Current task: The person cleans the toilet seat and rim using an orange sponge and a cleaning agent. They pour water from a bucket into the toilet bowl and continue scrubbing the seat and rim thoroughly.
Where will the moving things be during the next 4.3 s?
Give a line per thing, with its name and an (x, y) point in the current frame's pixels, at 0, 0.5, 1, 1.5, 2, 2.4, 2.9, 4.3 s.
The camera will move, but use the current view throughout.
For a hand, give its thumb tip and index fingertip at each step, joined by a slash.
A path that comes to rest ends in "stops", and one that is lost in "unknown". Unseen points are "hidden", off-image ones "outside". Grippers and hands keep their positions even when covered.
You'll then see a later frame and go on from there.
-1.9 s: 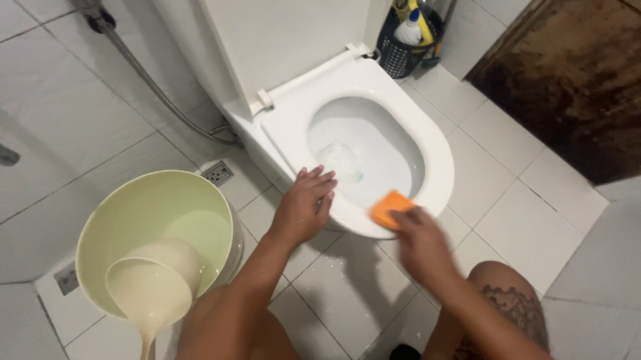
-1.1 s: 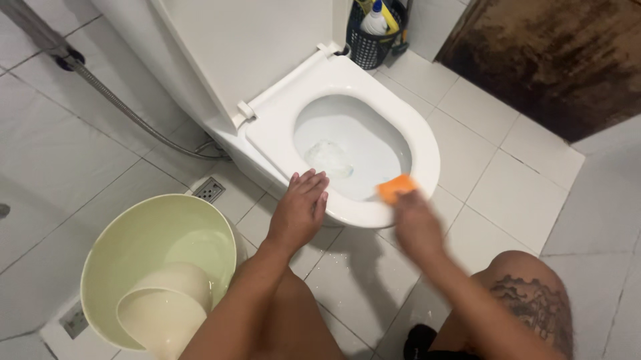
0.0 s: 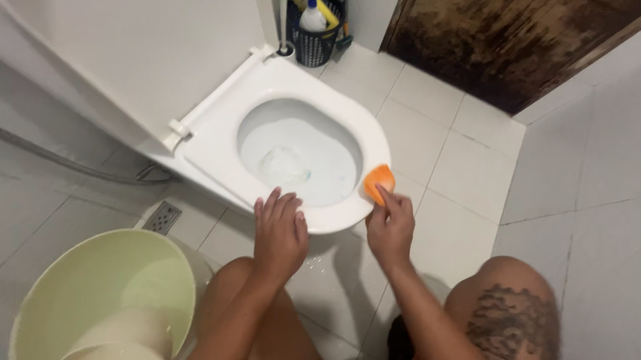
orange sponge: (379, 183) (353, 104) (297, 74) (270, 70) (224, 76) (173, 124) (190, 93) (193, 138)
left hand: (299, 215)/(299, 204) (305, 215)/(299, 205) (299, 214)/(290, 202) (302, 215)/(297, 201) (299, 214)/(289, 195) (298, 220)/(284, 197) (300, 224)/(284, 200) (284, 230)/(252, 205)
right hand: (379, 206)/(374, 190) (366, 115)/(356, 111) (307, 86)/(308, 85) (280, 75)/(272, 69) (230, 90)/(228, 78) (188, 136)/(176, 135) (203, 102)/(192, 95) (215, 146)/(203, 144)

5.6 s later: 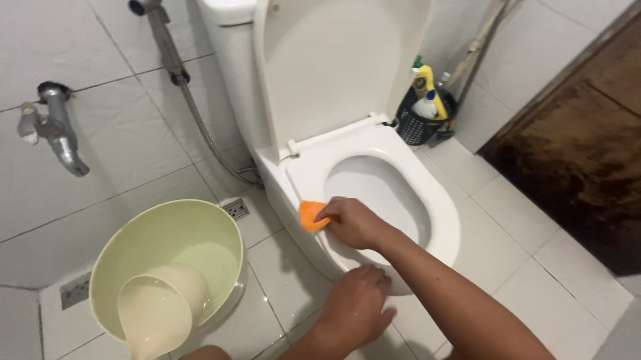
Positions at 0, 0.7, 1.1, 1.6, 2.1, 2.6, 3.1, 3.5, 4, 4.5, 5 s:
orange sponge: (314, 215) (510, 228) (605, 231) (544, 25) outside outside outside outside outside outside outside
white toilet seat: (373, 203) (378, 176) (428, 128) outside outside outside outside outside outside outside outside
left hand: (388, 311)/(382, 285) (409, 286)/(402, 256) (473, 212)/(448, 189) outside outside outside outside outside outside outside outside
right hand: (329, 223)/(320, 218) (524, 224)/(516, 218) (628, 218)/(612, 215) (562, 9)/(554, 14) outside outside outside outside outside outside outside

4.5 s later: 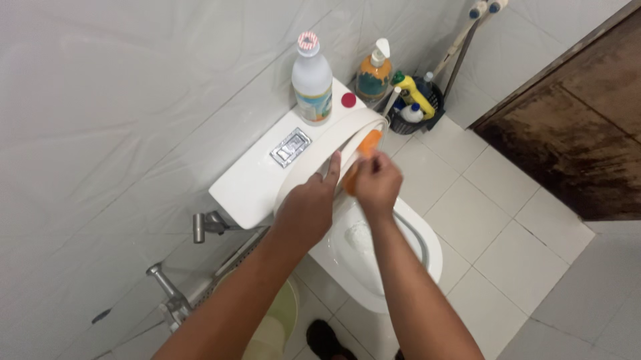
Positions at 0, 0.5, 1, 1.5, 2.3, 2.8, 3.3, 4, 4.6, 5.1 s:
orange sponge: (363, 156) (366, 153) (360, 157) (360, 153) (357, 169) (345, 171) (352, 175) (345, 167) stops
white toilet seat: (339, 168) (339, 169) (337, 175) (327, 195) (325, 239) (331, 225) (331, 238) stops
left hand: (323, 200)/(332, 152) (321, 205)/(333, 154) (314, 199)/(325, 154) (308, 196)/(305, 173) (305, 213)/(309, 204) (307, 201)/(310, 186) (309, 213)/(309, 199) stops
right hand: (367, 154)/(369, 152) (368, 152)/(371, 151) (361, 156)/(364, 154) (359, 148)/(360, 147) (352, 171)/(354, 172) (345, 173)/(344, 169) (355, 170)/(358, 170) (354, 161)/(358, 161) (350, 165)/(356, 156) (357, 167)/(361, 160)

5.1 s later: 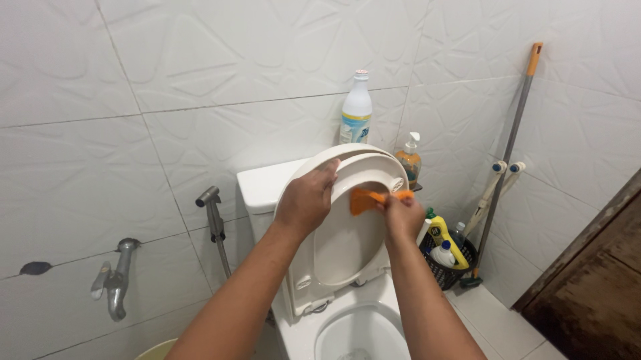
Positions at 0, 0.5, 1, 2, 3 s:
orange sponge: (377, 199) (378, 202) (362, 188) (377, 213) (318, 261)
right hand: (387, 195)/(392, 194) (389, 198)/(394, 198) (362, 182)/(371, 181) (389, 207)/(390, 207) (325, 276)/(320, 268)

